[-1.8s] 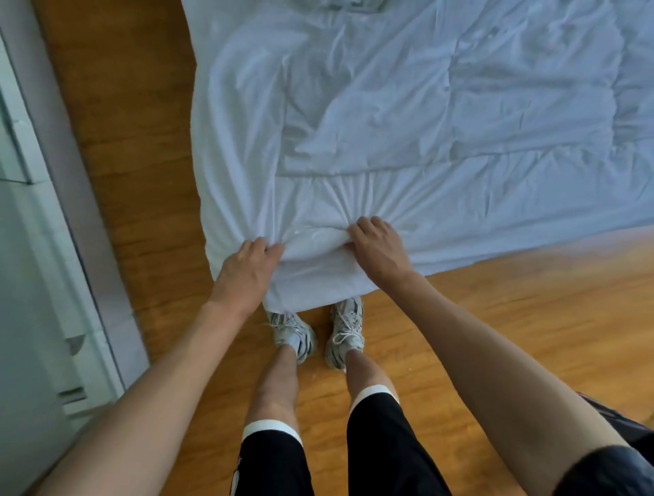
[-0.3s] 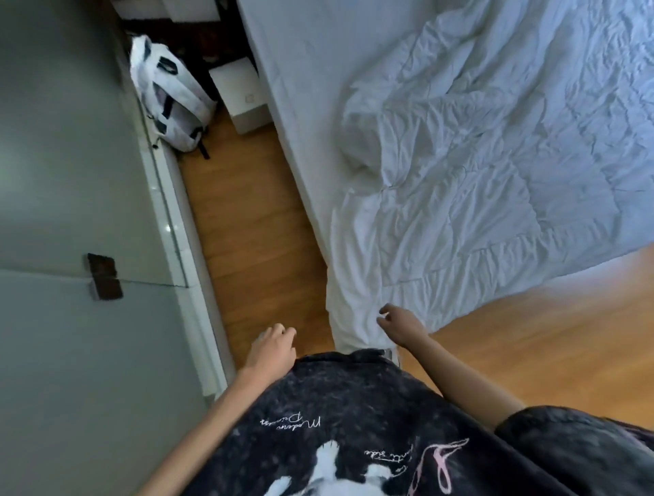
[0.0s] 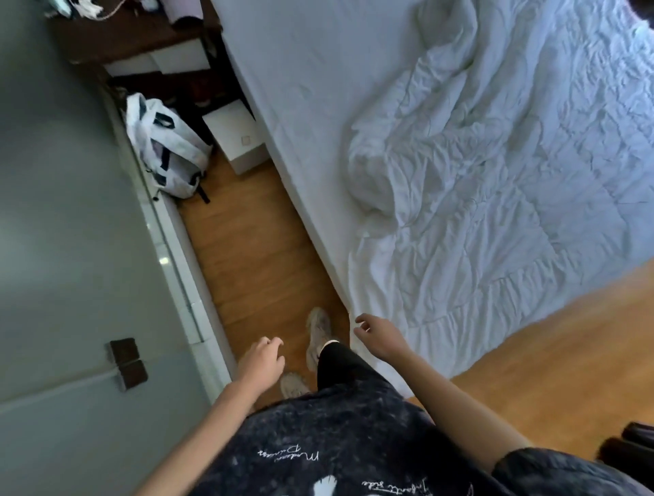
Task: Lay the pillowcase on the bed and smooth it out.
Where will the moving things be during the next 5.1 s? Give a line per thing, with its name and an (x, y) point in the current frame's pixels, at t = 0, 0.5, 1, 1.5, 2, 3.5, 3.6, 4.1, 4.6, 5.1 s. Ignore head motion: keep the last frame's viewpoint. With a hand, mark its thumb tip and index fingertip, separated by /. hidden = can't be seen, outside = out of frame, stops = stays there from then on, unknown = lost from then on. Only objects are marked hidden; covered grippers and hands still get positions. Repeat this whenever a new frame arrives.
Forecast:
white quilted duvet: (496, 189) (496, 189) (496, 189) (496, 189) (418, 207) (403, 141) (402, 145) (400, 159) (415, 141) (419, 159)
left hand: (283, 352)/(282, 341) (247, 170)/(249, 168) (269, 70)/(276, 74) (309, 53)/(317, 60) (343, 129)/(366, 128) (346, 34)/(355, 34) (358, 30)/(369, 23) (369, 26)/(376, 14) (405, 5)/outside (416, 27)/(417, 32)
right hand: (355, 326)/(356, 322) (350, 185)/(353, 191) (327, 130)/(331, 138) (334, 100)/(347, 109) (355, 144)/(369, 138) (355, 45)/(369, 51) (365, 29)/(384, 33) (386, 46)/(396, 42) (378, 45)/(377, 46) (383, 46)/(402, 55)

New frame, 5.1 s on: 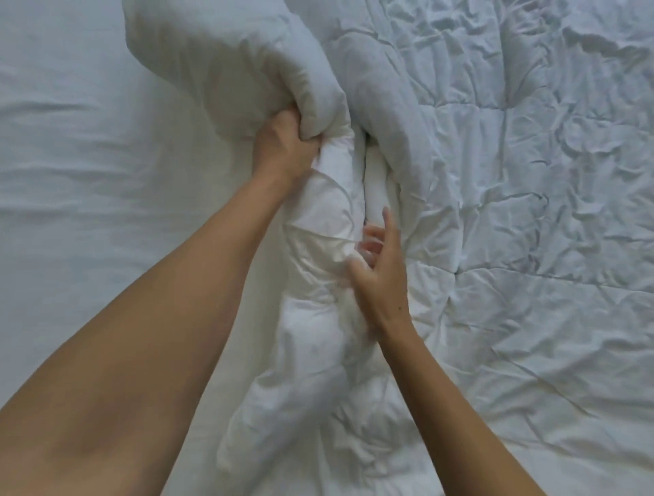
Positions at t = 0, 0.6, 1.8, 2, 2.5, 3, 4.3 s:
white quilted duvet: (455, 225) (220, 293) (227, 300) (215, 323) outside (147, 273) outside
left hand: (321, 130)/(311, 123) outside (68, 359)/outside (50, 356)/(22, 330) outside outside outside
right hand: (348, 256)/(371, 208) outside (219, 413)/(221, 360) (175, 408)/(199, 373) outside/(53, 474) (118, 298)/(126, 238) outside

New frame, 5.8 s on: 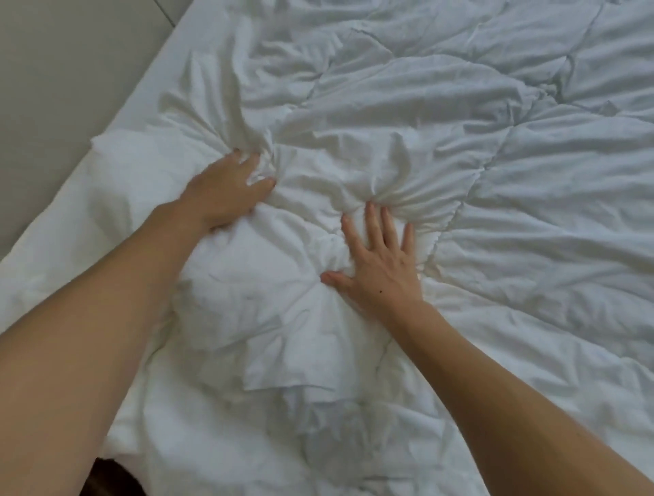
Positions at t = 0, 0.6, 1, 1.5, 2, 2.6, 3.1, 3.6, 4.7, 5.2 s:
white quilted duvet: (399, 245) (350, 317) (325, 333) (440, 413) outside outside outside outside outside outside
left hand: (273, 176)/(256, 154) (141, 330)/(66, 315) outside (369, 468)/(351, 414) outside outside outside outside outside outside
right hand: (323, 267)/(346, 208) outside/(279, 459) outside outside outside outside outside outside unknown

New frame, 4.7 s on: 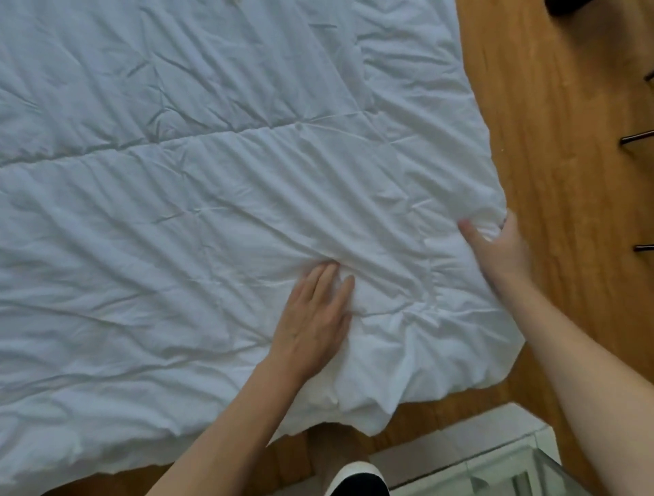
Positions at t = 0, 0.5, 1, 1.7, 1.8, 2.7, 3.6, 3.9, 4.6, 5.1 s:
white quilted duvet: (245, 220) (270, 217) (7, 58) (7, 58) (7, 58) (7, 58) (7, 58) (7, 58) (7, 58) outside
left hand: (347, 311)/(344, 279) (339, 299)/(335, 258) (281, 363)/(275, 306) unknown
right hand: (462, 217)/(496, 208) (493, 225)/(518, 211) (372, 331)/(397, 300) outside outside unknown

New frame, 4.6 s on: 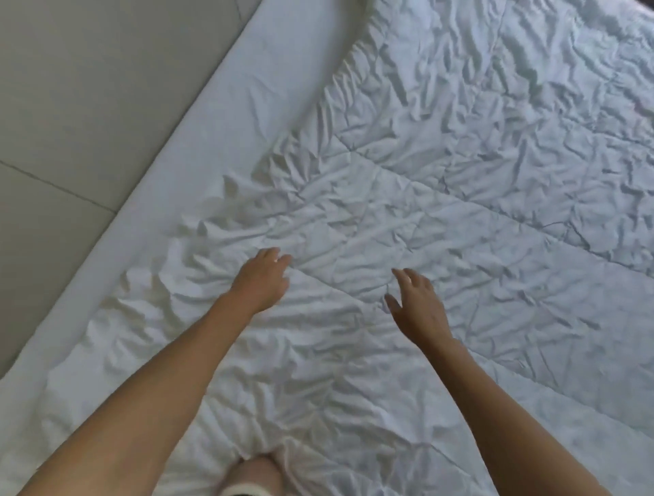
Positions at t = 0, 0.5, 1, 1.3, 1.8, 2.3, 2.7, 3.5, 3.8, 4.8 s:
white quilted duvet: (429, 276) (374, 211) (412, 152) (420, 161) (383, 141) (398, 129) (397, 139) (381, 140) (366, 157) (331, 217)
left hand: (288, 274)/(288, 249) (311, 206)/(309, 185) (319, 90)/(320, 82) (365, 87)/(364, 92) (296, 65)/(283, 59) (339, 19)/(325, 29) outside/(370, 24) (321, 32)/(305, 12) (296, 95)/(270, 87) (277, 184)/(259, 167)
right hand: (386, 295)/(397, 269) (355, 157)/(379, 140) (358, 156)/(378, 141) stops

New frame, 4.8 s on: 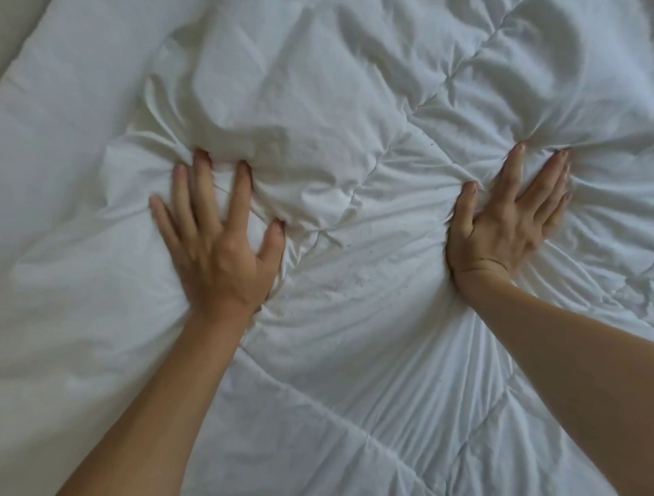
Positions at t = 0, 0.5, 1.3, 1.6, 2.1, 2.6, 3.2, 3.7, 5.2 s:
white quilted duvet: (368, 256) (361, 224) stops
left hand: (276, 215)/(239, 166) (275, 213)/(238, 161) outside outside outside outside outside outside outside
right hand: (477, 180)/(525, 146) (473, 186)/(524, 142) outside outside outside outside outside outside outside

